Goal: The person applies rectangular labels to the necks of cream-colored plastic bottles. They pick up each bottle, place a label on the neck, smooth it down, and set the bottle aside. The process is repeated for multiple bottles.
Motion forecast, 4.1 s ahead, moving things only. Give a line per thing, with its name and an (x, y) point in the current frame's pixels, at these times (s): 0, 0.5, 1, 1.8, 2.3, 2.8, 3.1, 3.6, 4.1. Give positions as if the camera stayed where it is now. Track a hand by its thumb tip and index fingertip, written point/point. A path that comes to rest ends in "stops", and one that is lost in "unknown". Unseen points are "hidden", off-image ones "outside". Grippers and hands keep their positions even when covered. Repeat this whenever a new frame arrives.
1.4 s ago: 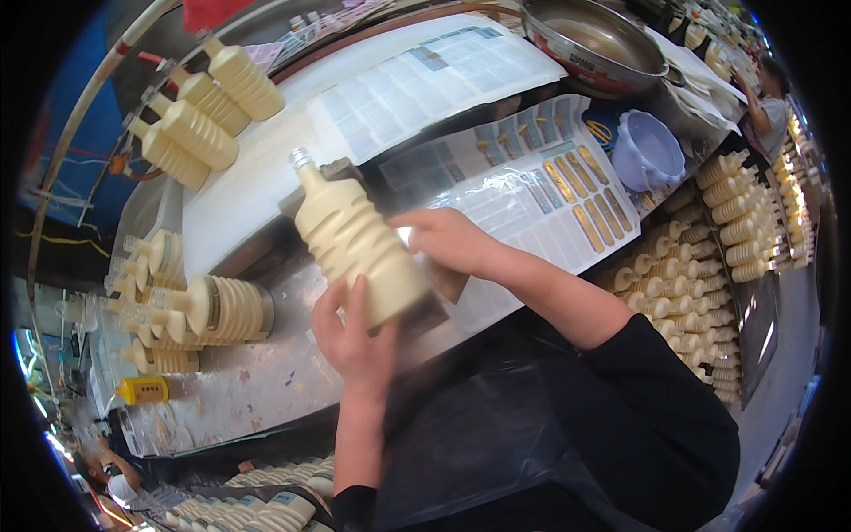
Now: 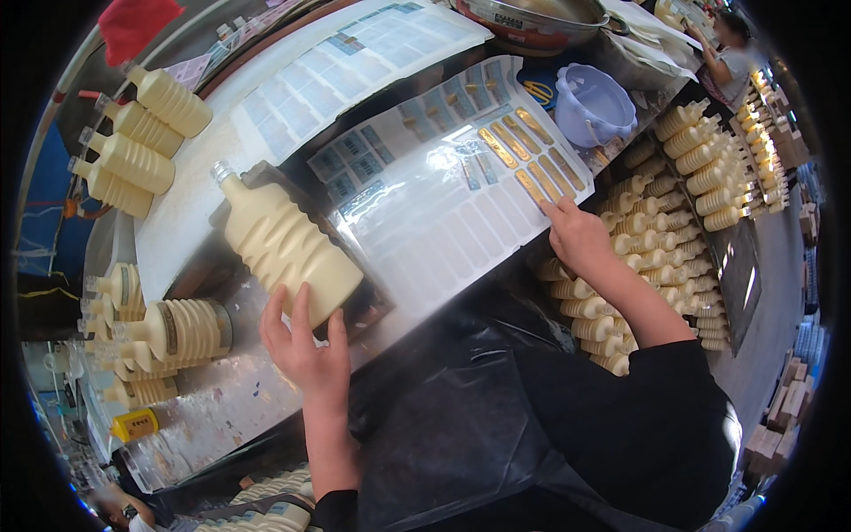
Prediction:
gold oblong label: (531, 189) (528, 194) (528, 211) (445, 216) (373, 209) (299, 204) (259, 203) (251, 220) (261, 220)
flat brown scraper: hidden hidden hidden (504, 271) (635, 102) (607, 95) (371, 212) (331, 229) (347, 211)
left hand: (333, 314)/(305, 286) (349, 314)/(337, 297) (362, 307)/(356, 293) (423, 220)/(429, 209) (345, 307)/(301, 298) (337, 308)/(282, 288) (239, 264)/(239, 241) (238, 233)/(259, 223) (231, 241)/(232, 230)
right hand: (555, 229)/(545, 204) (553, 223)/(545, 213) (549, 231)/(545, 223) (452, 218)/(426, 204) (631, 65)/(635, 66) (581, 51)/(592, 54) (291, 172)/(310, 191) (276, 198)/(291, 202) (291, 175)/(296, 175)

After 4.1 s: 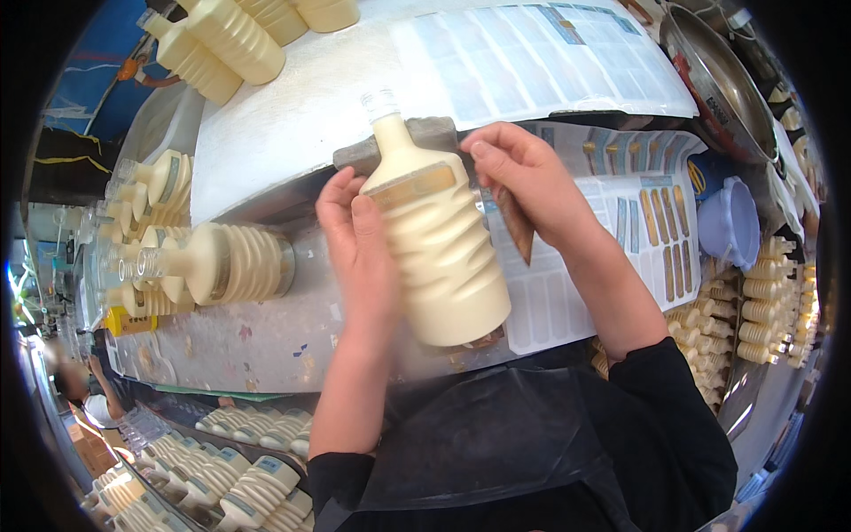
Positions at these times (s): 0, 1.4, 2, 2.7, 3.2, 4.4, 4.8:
flat brown scraper: (516, 223) (499, 243) (488, 250) (496, 245) stops
left hand: (356, 194)/(353, 173) (403, 194)/(384, 174) stops
right hand: (468, 146)/(466, 146) (442, 171)/(440, 162) (436, 183)/(447, 161) (438, 177)/(444, 163) (438, 177)/(444, 163) (445, 162)/(441, 160) (438, 174)/(443, 163)

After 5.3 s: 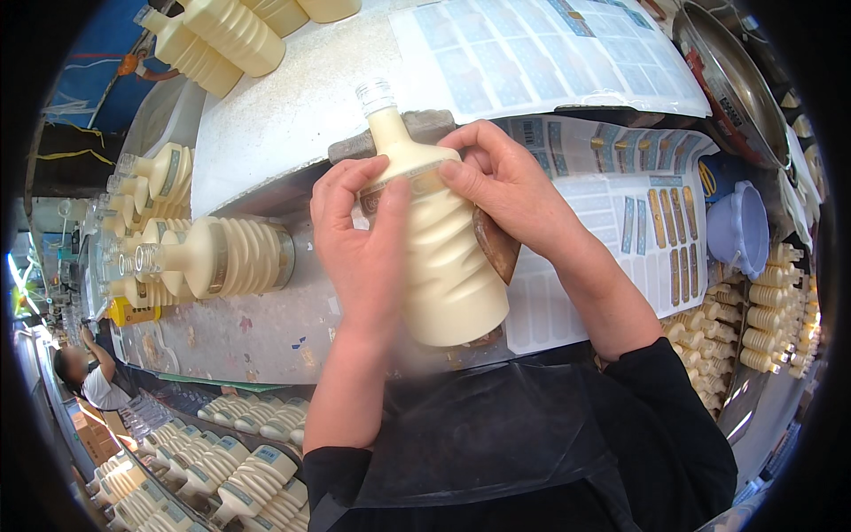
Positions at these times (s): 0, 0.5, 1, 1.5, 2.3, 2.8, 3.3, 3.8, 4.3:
flat brown scraper: (496, 242) (496, 242) (502, 231) (497, 237) (507, 228) (513, 222) (483, 242) (486, 243) (494, 241)
right hand: (440, 166)/(443, 156) (441, 167)/(444, 158) (448, 154)/(442, 149) (450, 157)/(441, 156) (441, 242)/(421, 230) (484, 145)/(475, 144) (425, 176)/(461, 156) (427, 177)/(462, 156) (442, 172)/(462, 154)

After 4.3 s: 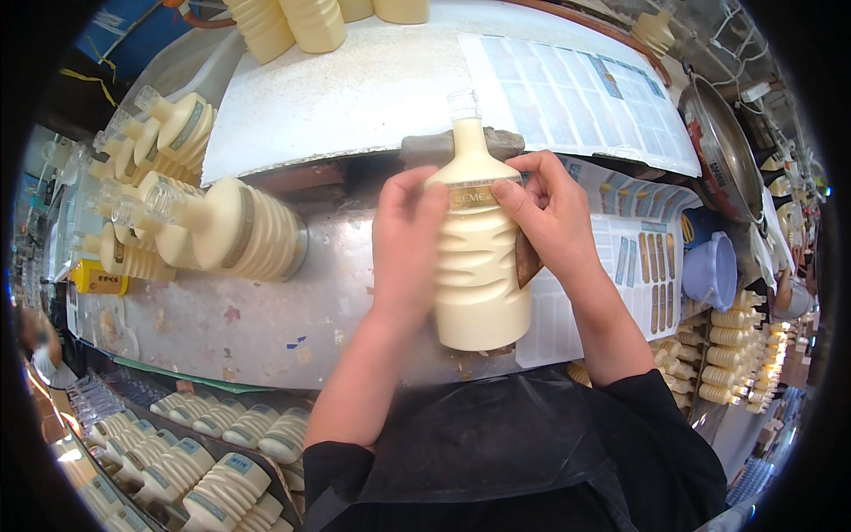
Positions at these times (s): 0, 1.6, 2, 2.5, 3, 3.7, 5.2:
flat brown scraper: (529, 257) (526, 257) (560, 168) (508, 196) (540, 186) (514, 174) (526, 252)
left hand: (439, 184)/(434, 173) (428, 187)/(429, 171) (423, 191)/(425, 173) (418, 174)/(434, 171) (441, 171)/(437, 172) (455, 179)/(431, 167) (449, 168)/(436, 172)
right hand: (496, 187)/(509, 176) (499, 186)/(511, 174) (568, 159)/(564, 149) (525, 234)/(518, 215) (544, 184)/(549, 154) (528, 171)/(529, 141) (496, 176)/(492, 167)

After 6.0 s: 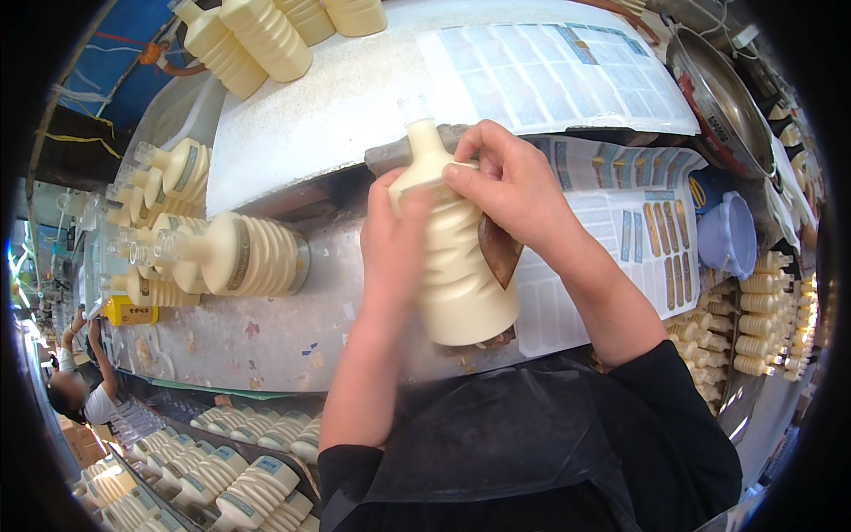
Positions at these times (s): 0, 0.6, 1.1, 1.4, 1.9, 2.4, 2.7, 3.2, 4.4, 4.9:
gold oblong label: (440, 193) (438, 193) (445, 191) (450, 190) (456, 190) (450, 192) (449, 193) (451, 192) (460, 191) (437, 195)
flat brown scraper: (500, 249) (497, 249) (508, 150) (430, 227) (413, 251) (512, 258) (506, 260) (509, 259) hidden (443, 141)
left hand: (406, 185)/(412, 174) (404, 184)/(412, 172) (409, 200)/(404, 174) (397, 198)/(402, 174) (376, 204)/(403, 181) (412, 186)/(412, 175) (397, 181)/(408, 177) (407, 186)/(412, 177) (399, 229)/(404, 180) (425, 196)/(408, 182)
right hand: (448, 175)/(468, 165) (448, 170)/(470, 163) (523, 131)/(508, 122) (473, 234)/(451, 221) (460, 261)/(434, 246) (471, 189)/(482, 161) (464, 194)/(481, 166) (465, 196)/(483, 164) (445, 253)/(413, 232) (459, 150)/(453, 105)

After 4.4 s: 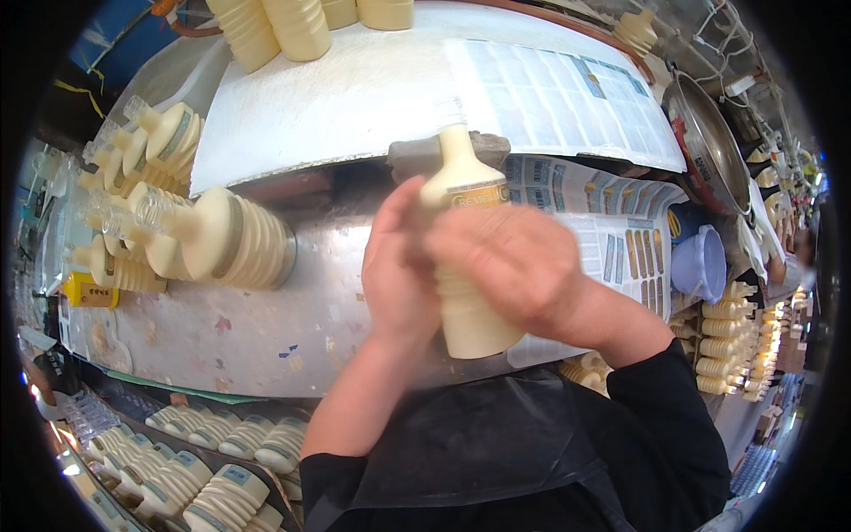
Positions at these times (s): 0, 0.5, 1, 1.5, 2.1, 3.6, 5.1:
gold oblong label: (476, 198) (449, 200) (440, 203) (445, 198) (450, 203) stops
flat brown scraper: hidden (470, 146) (468, 146) (473, 138) (509, 238) (521, 237) (523, 243)
left hand: (412, 229)/(418, 180) (442, 199)/(418, 183) (458, 208)/(408, 166) (434, 184)/(422, 174) (441, 199)/(428, 173) (456, 204)/(445, 177) (452, 196)/(432, 167)
right hand: (466, 256)/(445, 232) (485, 158)/(485, 114) (481, 158)/(473, 114) (485, 146)/(479, 106) (481, 182)/(480, 178) (480, 186)/(487, 180) (475, 186)/(480, 178)

